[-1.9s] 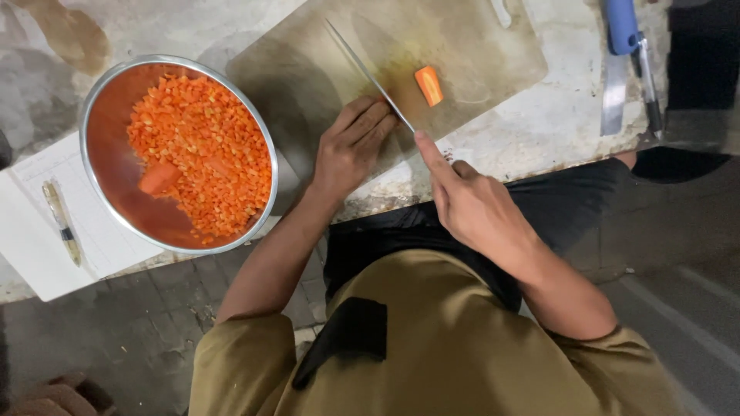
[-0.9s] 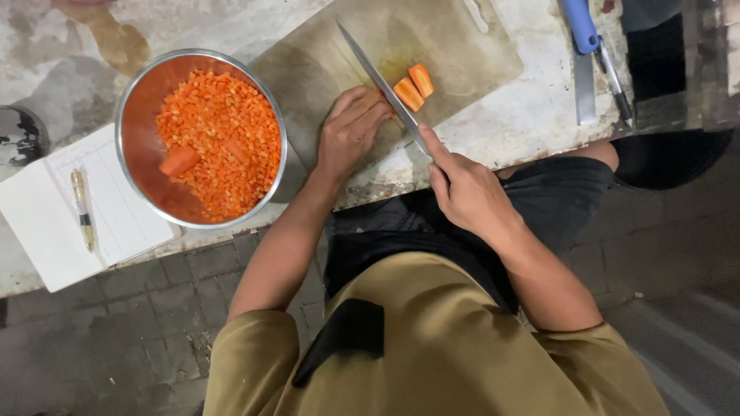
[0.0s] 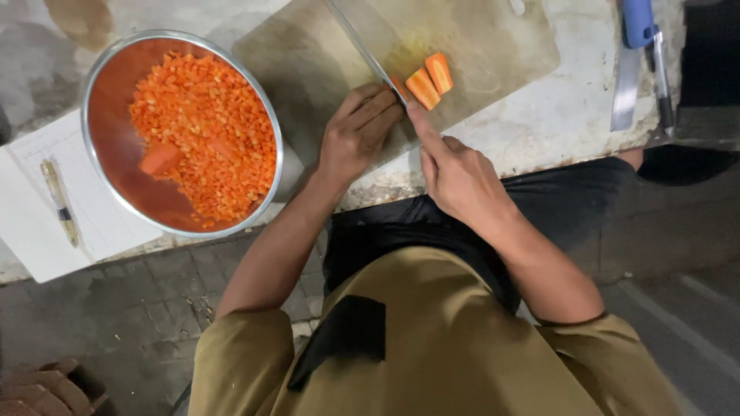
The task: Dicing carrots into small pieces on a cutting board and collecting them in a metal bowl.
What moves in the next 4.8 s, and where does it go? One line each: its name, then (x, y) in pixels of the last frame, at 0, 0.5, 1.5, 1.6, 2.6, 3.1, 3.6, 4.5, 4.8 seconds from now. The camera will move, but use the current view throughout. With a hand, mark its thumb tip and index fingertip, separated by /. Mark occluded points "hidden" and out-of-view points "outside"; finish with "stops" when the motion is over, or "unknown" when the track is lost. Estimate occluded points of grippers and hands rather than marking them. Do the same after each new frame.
chef's knife: (377, 69) (454, 74) (432, 128) (444, 114) (415, 96) (418, 85) (413, 85) (392, 66) (410, 89)
narrow carrot slice: (439, 73) (439, 73) (439, 73) (445, 65) (475, 49) stops
wide carrot slice: (423, 89) (423, 89) (428, 85) (433, 76) (458, 63) stops
carrot portion: (399, 90) (398, 107) (392, 106) (405, 110) (409, 108) (412, 103) (417, 110) (416, 116) (413, 116)
left hand: (397, 111)/(403, 106) (413, 130)/(392, 97) (413, 119)/(387, 83) (421, 121)/(405, 91) (399, 124)/(410, 113) (399, 117)/(416, 107) (409, 109)/(420, 102) (407, 117)/(416, 108) (410, 125)/(414, 117)
right hand: (427, 151)/(412, 104) (486, 159)/(483, 112) (470, 194)/(464, 142) (478, 184)/(474, 133) (465, 185)/(453, 135) (464, 175)/(454, 127) (462, 180)/(450, 131) (440, 152)/(426, 104) (455, 174)/(441, 122)

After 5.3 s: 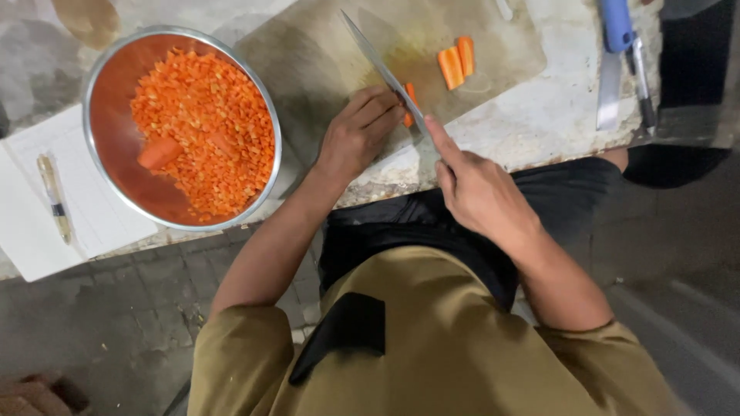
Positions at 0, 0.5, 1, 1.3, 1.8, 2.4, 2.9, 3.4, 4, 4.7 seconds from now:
chef's knife: (398, 90) (387, 71) (398, 92) (392, 83) (388, 75) (464, 76) (446, 113) (411, 126) (411, 124) (421, 120)
carrot portion: (408, 113) (406, 112) (407, 115) (407, 109) (406, 107) (411, 120) (405, 118) (390, 132) (387, 133) (397, 124)
left hand: (404, 115)/(406, 110) (402, 115)/(405, 111) (402, 117)/(404, 114) (400, 112)/(402, 108) (399, 112)/(403, 109) (412, 129)/(440, 91) (413, 133)/(402, 111) (392, 145)/(368, 119) (366, 145)/(367, 139) (416, 149)/(415, 141)
right hand: (442, 165)/(426, 119) (430, 151)/(418, 100) (441, 172)/(431, 124) (439, 166)/(425, 120) (433, 152)/(420, 106) (486, 161)/(500, 108) (474, 192)/(474, 144) (450, 201)/(442, 154) (450, 201)/(442, 154) (453, 197)/(452, 148)

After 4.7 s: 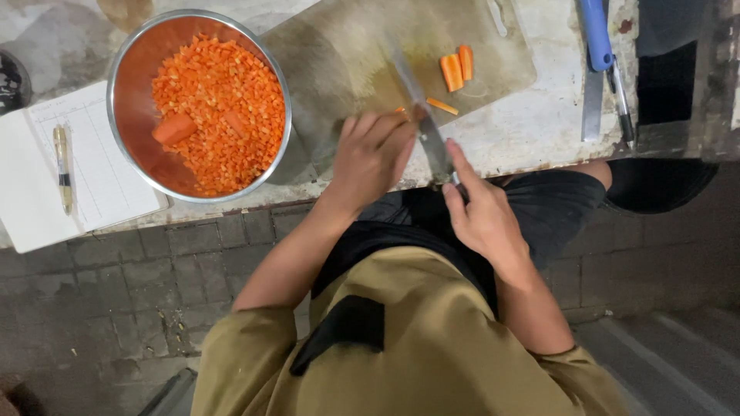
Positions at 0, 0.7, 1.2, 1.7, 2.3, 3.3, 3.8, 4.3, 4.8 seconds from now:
chef's knife: (422, 112) (436, 112) (414, 115) (405, 103) (392, 97) (382, 85) (375, 68) (373, 76) (372, 70)
thin carrot stick: (443, 106) (397, 113) hidden hidden hidden hidden hidden hidden hidden
left hand: (416, 137)/(416, 130) (391, 119)/(392, 114) (399, 143)/(397, 133) (395, 133)/(393, 131) (395, 126)/(397, 124) stops
right hand: (447, 186)/(448, 139) (457, 190)/(460, 142) (446, 192)/(441, 149) (441, 186)/(436, 145) (436, 171)/(420, 130) (423, 153)/(408, 107) (412, 139)/(400, 94) (412, 149)/(399, 100) (408, 138)/(396, 89)

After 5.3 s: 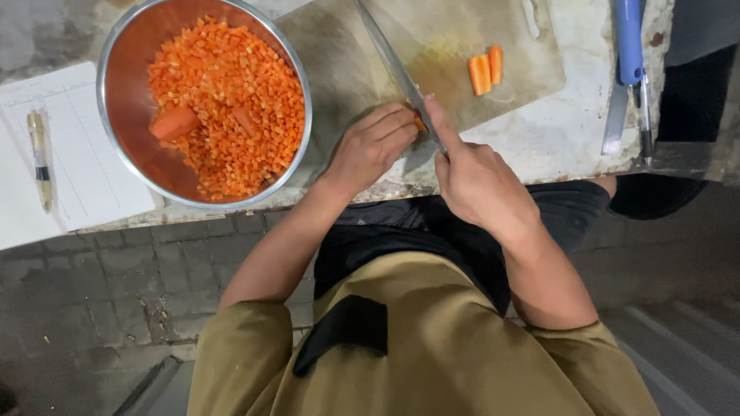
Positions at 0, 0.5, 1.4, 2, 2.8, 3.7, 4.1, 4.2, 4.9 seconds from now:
chef's knife: (402, 76) (398, 70) (398, 75) (400, 85) (389, 73) (388, 78) (385, 69) (385, 69) (387, 82)
carrot portion: (419, 121) (417, 122) (416, 119) (410, 124) (407, 116) (406, 119) (406, 122) (406, 123) (405, 130)
left hand: (415, 131)/(422, 124) (418, 132)/(423, 127) (416, 126)/(421, 116) (417, 140)/(419, 133) (413, 130)/(415, 123) (410, 130)/(411, 119) (410, 131)/(413, 125) (411, 131)/(413, 121) (408, 132)/(407, 122)
right hand: (441, 160)/(427, 104) (432, 152)/(423, 96) (433, 159)/(422, 101) (437, 159)/(416, 99) (425, 156)/(415, 99) (431, 164)/(414, 102) (420, 155)/(411, 97) (423, 152)/(411, 91) (430, 170)/(412, 106)

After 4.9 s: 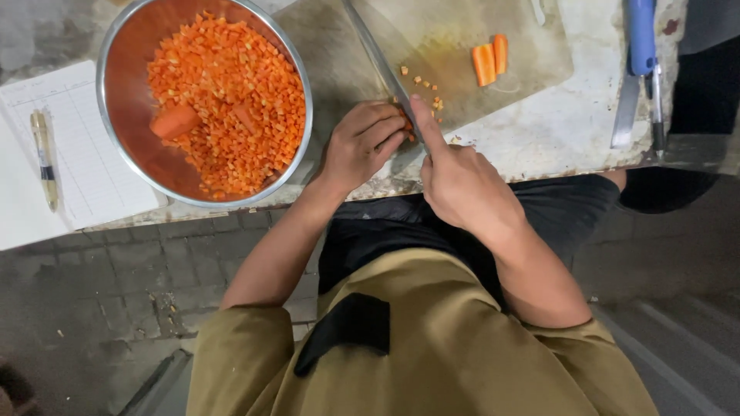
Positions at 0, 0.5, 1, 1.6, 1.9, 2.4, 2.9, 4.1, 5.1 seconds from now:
chef's knife: (388, 76) (389, 70) (385, 69) (386, 69) (283, 91) (221, 115) (197, 120) (158, 112) (146, 105)
carrot portion: (408, 125) (415, 114) (420, 109) (412, 111) stops
left hand: (410, 128)/(410, 117) (409, 128)/(412, 119) (408, 123)/(409, 120) (393, 141)/(391, 112) (386, 117)/(407, 95) (326, 132)/(331, 110) (301, 124)/(305, 104) (259, 102)/(258, 109) (252, 97)/(273, 92)
right hand: (432, 167)/(414, 101) (428, 155)/(412, 96) (416, 158)/(408, 100) (462, 155)/(478, 107) (420, 152)/(442, 117) (368, 157)/(383, 126) (345, 158)/(356, 125) (304, 150)/(305, 112) (297, 148)/(298, 112)

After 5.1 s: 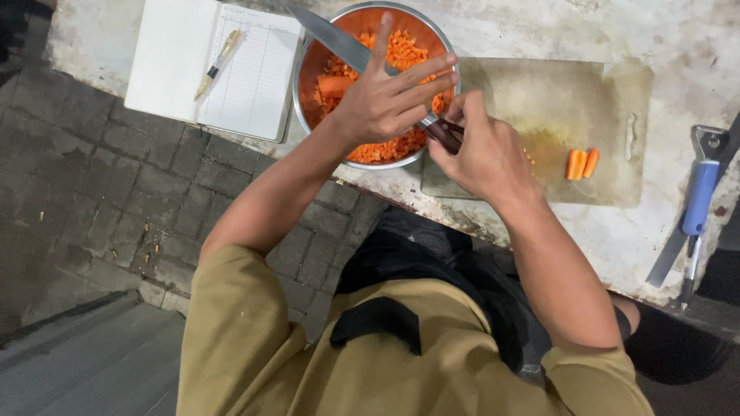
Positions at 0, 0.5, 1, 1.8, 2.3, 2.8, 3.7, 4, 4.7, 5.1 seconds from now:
chef's knife: (361, 59) (401, 75) (579, 204) (594, 223) (555, 191) (532, 152) (443, 169) (641, 184) (711, 207) (697, 218)
plastic cutting board: (538, 129) (538, 129) (538, 129) (538, 129) (538, 129) (538, 129) (538, 129) (538, 129) (527, 127) (509, 169)
left hand: (436, 91)/(448, 96) (423, 82)/(434, 76) (362, 55)/(350, 72) (533, 218)/(530, 220) (518, 172)/(518, 141) (543, 161)/(540, 121) (379, 17)/outside (383, 23)/(349, 58) (603, 108)/(584, 68) (594, 165)/(582, 123)
right hand: (435, 143)/(455, 118) (460, 151)/(486, 124) (607, 282)/(640, 255) (582, 296)/(589, 274) (542, 260)/(552, 239) (495, 230)/(514, 203) (465, 270)/(472, 239) (593, 263)/(629, 239) (627, 258)/(667, 249) (626, 260)/(670, 251)

